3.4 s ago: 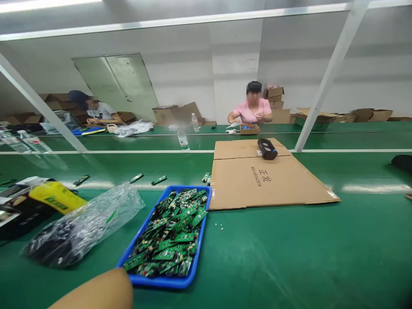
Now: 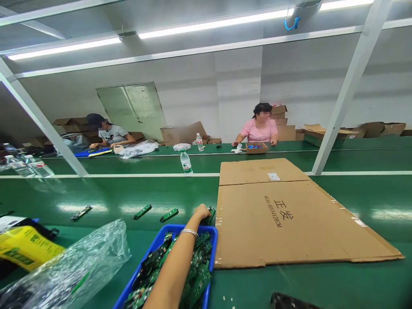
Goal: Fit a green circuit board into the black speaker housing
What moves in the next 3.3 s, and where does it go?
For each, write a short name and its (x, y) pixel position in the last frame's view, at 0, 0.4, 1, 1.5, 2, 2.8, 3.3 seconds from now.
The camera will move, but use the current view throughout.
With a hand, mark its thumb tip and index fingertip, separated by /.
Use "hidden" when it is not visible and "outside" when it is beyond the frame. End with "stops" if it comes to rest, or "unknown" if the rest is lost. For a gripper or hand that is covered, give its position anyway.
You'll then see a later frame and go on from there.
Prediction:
green circuit board: (169, 215) (176, 208) (173, 206) (141, 308) outside outside outside
green circuit board: (210, 215) (180, 206) (174, 209) hidden hidden hidden hidden
left hand: (212, 210)/(208, 212) (185, 207)/(182, 209) (179, 208)/(175, 212) (155, 289)/(154, 286) (236, 299)/(231, 275) outside/(247, 307) outside

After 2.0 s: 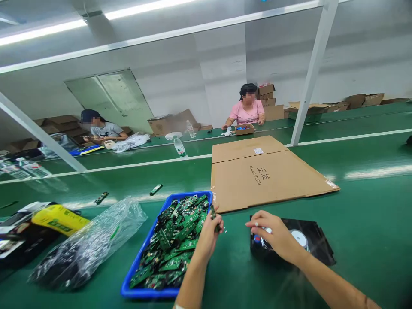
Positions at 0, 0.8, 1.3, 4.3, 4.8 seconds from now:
green circuit board: (214, 218) (227, 226) (230, 230) (240, 233) (229, 229)
left hand: (219, 216)/(218, 210) (232, 227)/(229, 225) (233, 229)/(235, 228) (241, 229)/(242, 233) (229, 220)/(226, 219)
right hand: (251, 230)/(246, 230) (242, 226)/(239, 229) (239, 228)/(237, 234) unknown

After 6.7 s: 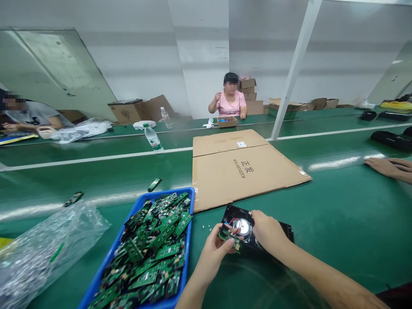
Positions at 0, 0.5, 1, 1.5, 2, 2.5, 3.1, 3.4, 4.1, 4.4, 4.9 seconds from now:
green circuit board: (230, 239) (228, 231) (236, 221) (239, 227) (241, 229) (244, 230) (234, 229) (235, 228) (240, 228) (242, 229) (244, 226)
left hand: (235, 237)/(232, 230) (235, 232)/(228, 226) (240, 217)/(236, 214) (241, 225)/(239, 223) (242, 225)/(242, 223) (244, 226)/(245, 223) (238, 223)/(239, 220) (239, 224)/(239, 225) (242, 227)/(243, 225) (242, 225)/(244, 226) (245, 228)/(249, 227)

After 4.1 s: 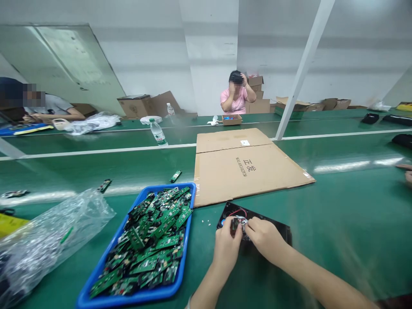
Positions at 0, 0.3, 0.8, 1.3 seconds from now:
right hand: (248, 227)/(248, 234) (248, 224)/(249, 231) (249, 226)/(246, 223) (252, 241)/(249, 205)

